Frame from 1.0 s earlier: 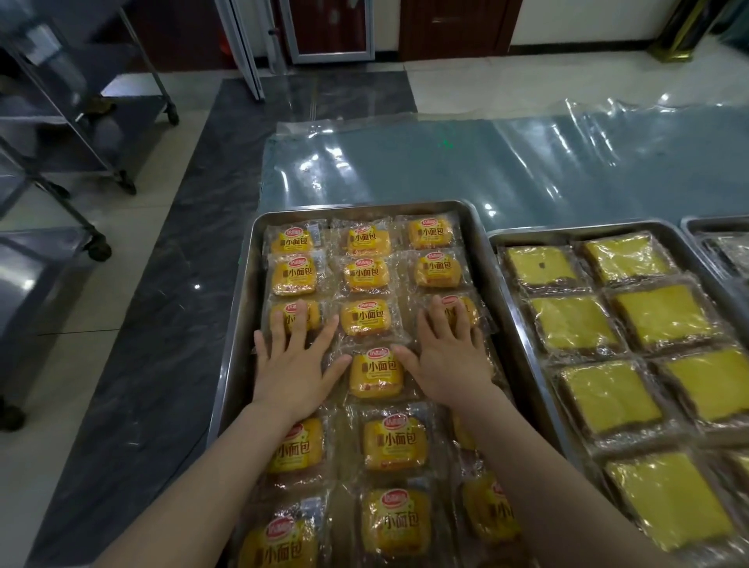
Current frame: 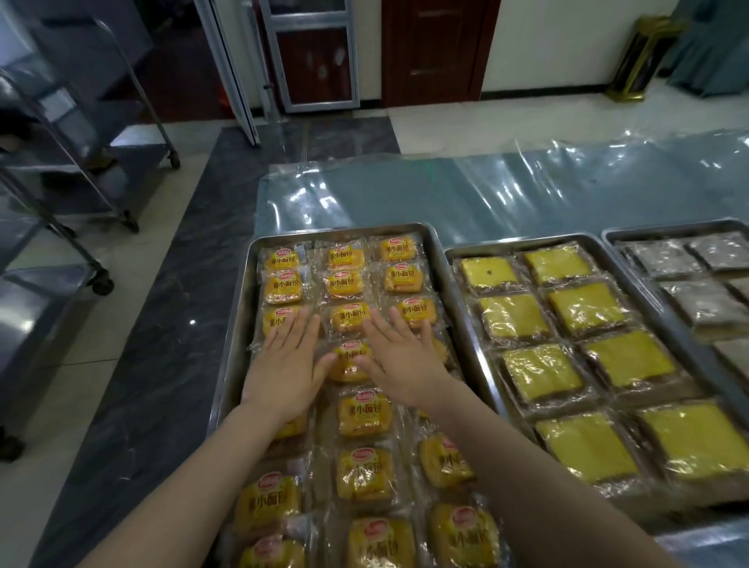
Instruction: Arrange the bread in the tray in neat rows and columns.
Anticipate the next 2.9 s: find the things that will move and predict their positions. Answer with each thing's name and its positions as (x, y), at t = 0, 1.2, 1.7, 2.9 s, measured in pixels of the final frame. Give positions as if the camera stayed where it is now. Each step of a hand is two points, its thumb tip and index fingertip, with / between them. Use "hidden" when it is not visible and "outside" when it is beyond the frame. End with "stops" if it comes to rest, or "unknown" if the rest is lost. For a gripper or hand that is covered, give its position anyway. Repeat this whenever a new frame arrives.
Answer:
left hand: (335, 352)/(315, 307) (630, 486)/(599, 396) (652, 465)/(622, 415) (595, 391)/(567, 347)
right hand: (356, 352)/(365, 313) (694, 446)/(659, 392) (698, 454)/(661, 414) (611, 356)/(605, 314)

